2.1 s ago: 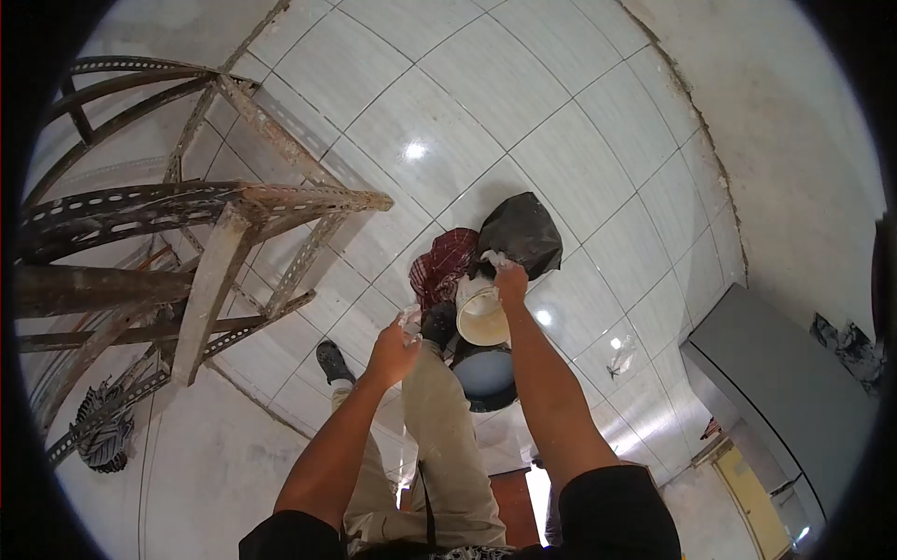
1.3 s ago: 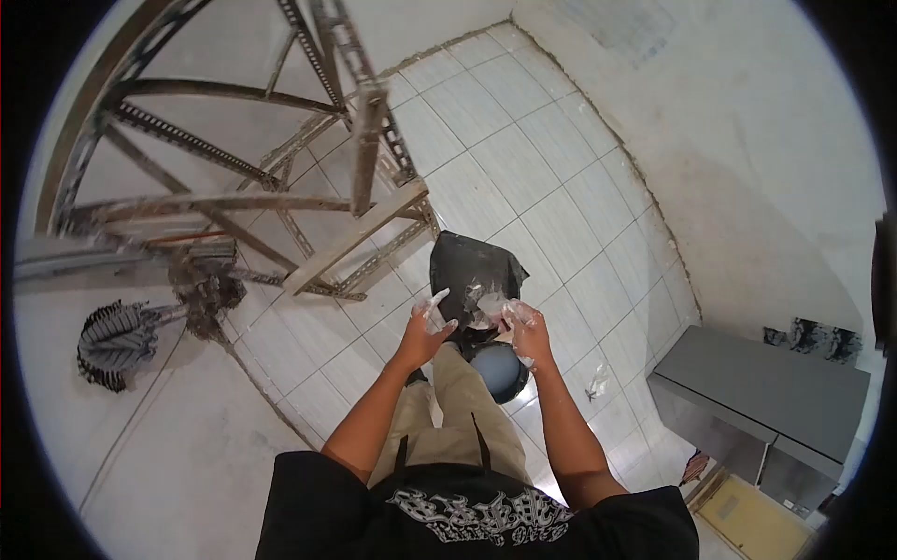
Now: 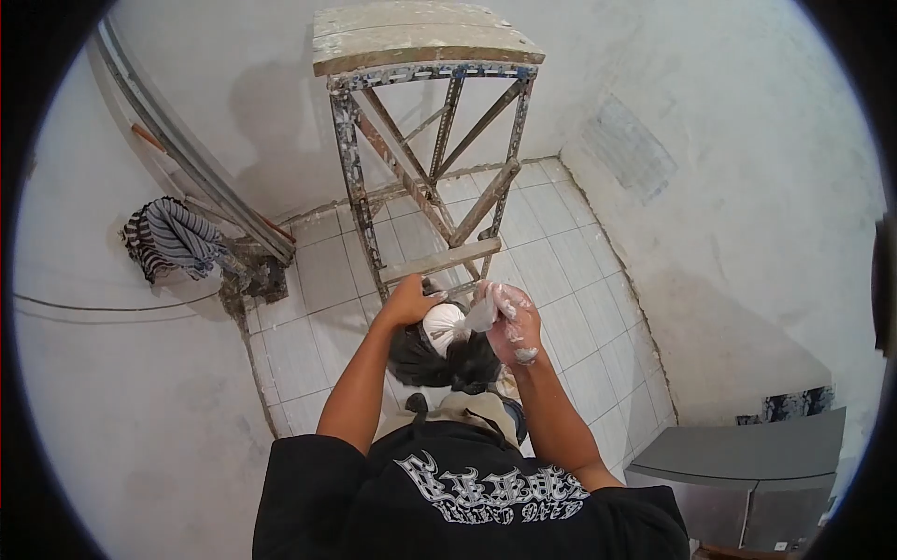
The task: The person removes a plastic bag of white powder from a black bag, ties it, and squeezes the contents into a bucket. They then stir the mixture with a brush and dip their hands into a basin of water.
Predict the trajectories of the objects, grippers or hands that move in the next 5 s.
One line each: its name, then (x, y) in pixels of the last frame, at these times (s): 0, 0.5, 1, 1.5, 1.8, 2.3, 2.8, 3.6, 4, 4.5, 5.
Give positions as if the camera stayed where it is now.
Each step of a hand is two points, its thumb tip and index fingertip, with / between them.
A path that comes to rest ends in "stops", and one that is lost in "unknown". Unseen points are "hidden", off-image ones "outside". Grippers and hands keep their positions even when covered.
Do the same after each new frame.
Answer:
black plastic bag: (446, 358) (522, 322) (620, 364) (676, 441) (673, 505) (657, 548) outside outside outside outside outside
clear plastic bag of white paste: (448, 326) (518, 325) (612, 401) (664, 490) (662, 539) outside outside outside outside outside outside
left hand: (446, 297)/(437, 294) (487, 330)/(496, 310) (599, 397)/(611, 388) (663, 482)/(670, 480) (661, 533)/(670, 534) outside outside outside outside outside outside
right hand: (499, 286)/(482, 289) (579, 296)/(565, 293) (645, 390)/(642, 376) (644, 493)/(670, 483) (650, 528)/(672, 525) outside outside outside outside outside outside

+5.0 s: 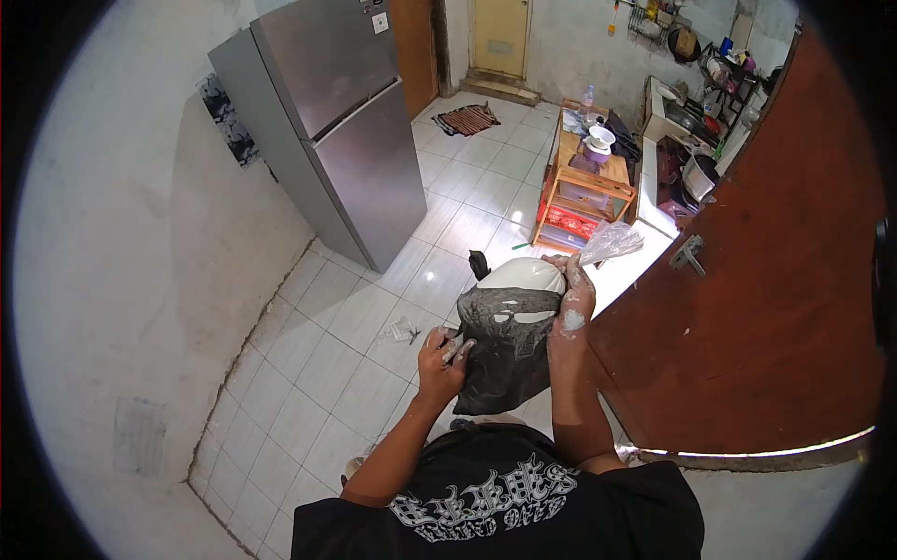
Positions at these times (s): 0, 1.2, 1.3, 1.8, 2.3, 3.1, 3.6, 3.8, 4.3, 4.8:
black plastic bag: (505, 353) (495, 356) (494, 357) (496, 358) (483, 352) (485, 356) (476, 357) (483, 356) (481, 353) (425, 354)
clear plastic bag of white paste: (524, 281) (515, 293) (515, 293) (510, 296) (494, 299) (458, 322) (450, 301) (448, 302) (469, 297) (448, 285)
left hand: (470, 346)/(466, 343) (461, 324)/(470, 314) (460, 326)/(469, 315) (455, 336)/(464, 327) (422, 328)/(429, 319) (421, 329)/(421, 328) (426, 328)/(431, 317) (426, 325)/(420, 309) (427, 305)/(437, 292) (402, 287)/(404, 279)
right hand: (577, 255)/(557, 262) (576, 269)/(556, 281) (574, 269)/(556, 280) (572, 267)/(552, 278) (552, 267)/(534, 284) (487, 304)/(479, 314) (515, 263)/(499, 278) (513, 262)/(497, 279) (510, 274)/(498, 275) (455, 282)/(464, 265)

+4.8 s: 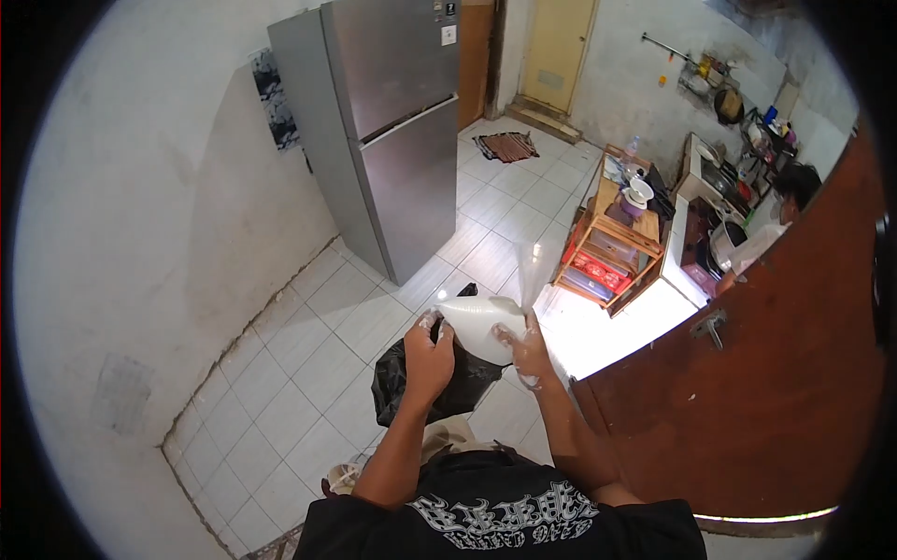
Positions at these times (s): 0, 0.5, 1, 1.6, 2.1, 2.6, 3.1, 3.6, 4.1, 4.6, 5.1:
black plastic bag: (437, 381) (407, 371) (301, 331) (296, 406) (324, 419) (324, 408) (332, 424) stops
clear plastic bag of white paste: (486, 328) (408, 303) (258, 342) (209, 410) (247, 392) (268, 379) (249, 379) (177, 354) (164, 363) (151, 371) (181, 389)
left hand: (443, 324)/(445, 314) (363, 311)/(362, 296) (256, 371)/(251, 359) (260, 430)/(258, 430) (285, 410)/(281, 410) (307, 410)/(301, 415) (253, 402)/(252, 404) (153, 373)/(161, 372) (126, 375)/(136, 375) (133, 384)/(134, 386) (160, 400)/(158, 398)
right hand: (495, 327)/(505, 310) (428, 267)/(425, 276) (245, 285)/(250, 308) (177, 388)/(198, 398) (226, 366)/(238, 376) (249, 356)/(256, 361) (237, 342)/(238, 345) (173, 323)/(173, 342) (173, 359)/(166, 371) (147, 344)/(146, 352) (169, 386)/(165, 396)

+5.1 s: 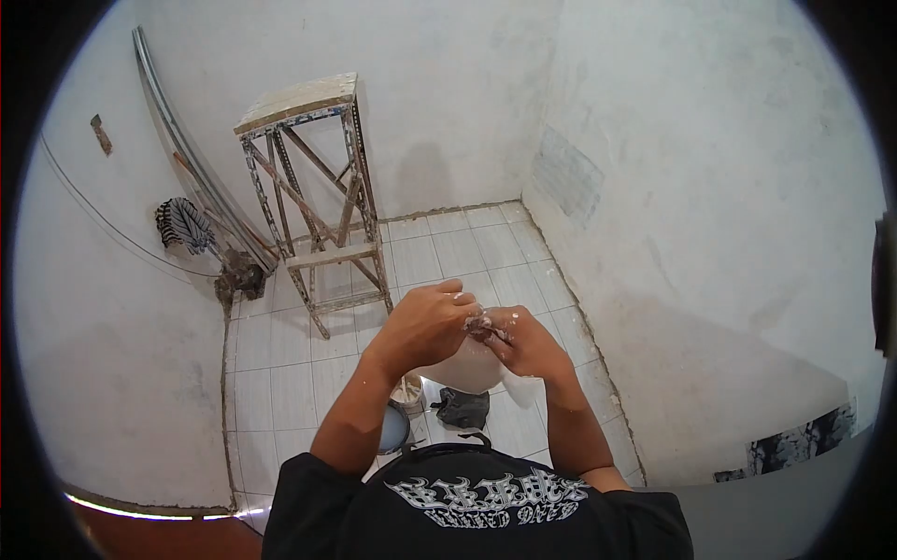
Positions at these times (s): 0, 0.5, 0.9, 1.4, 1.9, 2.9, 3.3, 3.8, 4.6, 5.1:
clear plastic bag of white paste: (467, 364) (460, 368) (457, 366) (455, 364) (440, 351) (446, 349) (445, 356) (460, 367) (450, 358) (448, 351)
left hand: (463, 325)/(464, 324) (461, 327)/(456, 326) (475, 318)/(468, 317) (466, 321)/(456, 314) (446, 308)/(439, 299) (400, 284)/(373, 278) (458, 276)/(437, 280) (455, 252)/(462, 285) (466, 286)/(458, 294) (456, 304)/(447, 291)
right hand: (482, 340)/(472, 329) (475, 339)/(466, 327) (485, 340)/(473, 326) (483, 334)/(478, 326) (454, 321)/(449, 308) (456, 312)/(445, 301) (459, 311)/(449, 313) (464, 299)/(459, 317) (455, 320)/(449, 327) (461, 311)/(453, 315)

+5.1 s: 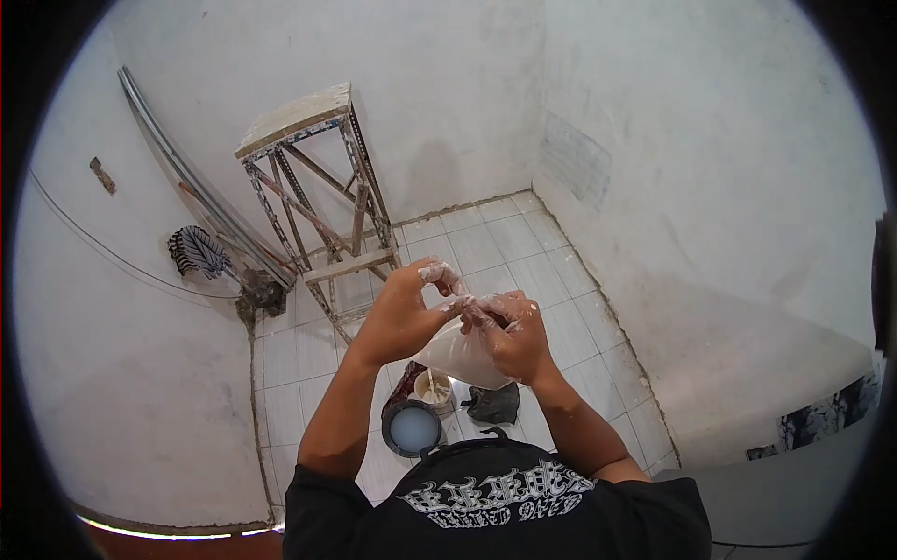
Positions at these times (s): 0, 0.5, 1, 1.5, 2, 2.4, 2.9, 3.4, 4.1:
clear plastic bag of white paste: (464, 356) (474, 350) (473, 349) (482, 329) (495, 344) (477, 344) (442, 354) (427, 375) (423, 386)
left hand: (467, 308)/(457, 295) (472, 313)/(469, 306) (473, 310)/(461, 298) (493, 333)/(487, 319) (490, 329)/(487, 302) (466, 329)/(473, 311) (422, 334)/(427, 328) (400, 345)/(403, 347) (410, 350)/(415, 352)
right hand: (473, 314)/(466, 319) (479, 317)/(474, 310) (476, 312)/(473, 304) (495, 282)/(498, 300) (492, 295)/(490, 302) (470, 301)/(471, 306) (445, 311)/(438, 312) (445, 335)/(417, 346) (451, 351)/(423, 355)

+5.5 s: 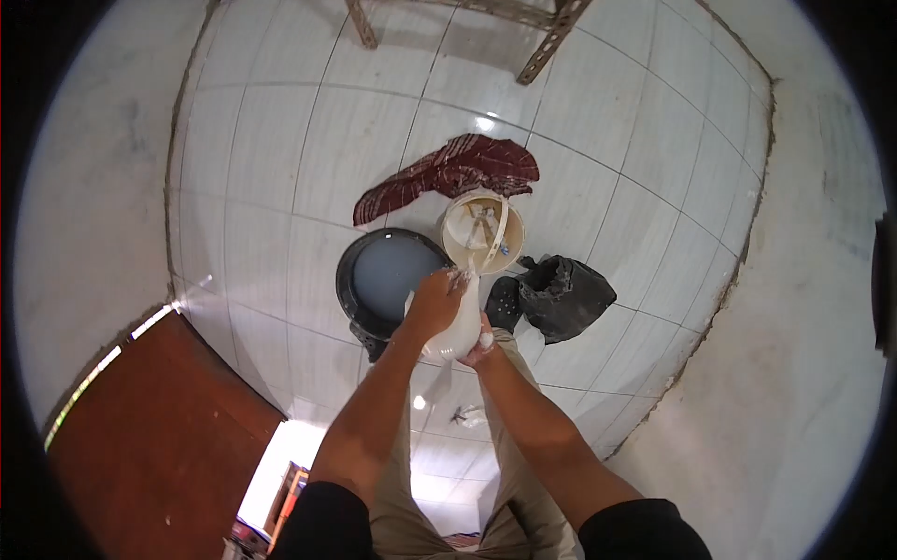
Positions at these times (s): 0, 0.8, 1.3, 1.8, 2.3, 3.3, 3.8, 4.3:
clear plastic bag of white paste: (454, 322) (464, 303) (463, 299) (466, 301) (478, 294) (480, 282) (484, 287) (481, 291)
left hand: (463, 280)/(457, 273) (476, 270)/(467, 264) (478, 270)/(470, 266) (482, 270)/(475, 271) (473, 257)/(468, 264) (477, 275)/(464, 263) (482, 285)/(468, 269) (477, 288)/(465, 274)
right hand: (463, 303)/(444, 298) (479, 292)/(474, 285) (480, 286)/(484, 278) (485, 280)/(488, 278) (492, 279)/(493, 272) (501, 273)/(494, 265) (494, 275)/(492, 271) (489, 282)/(490, 277)

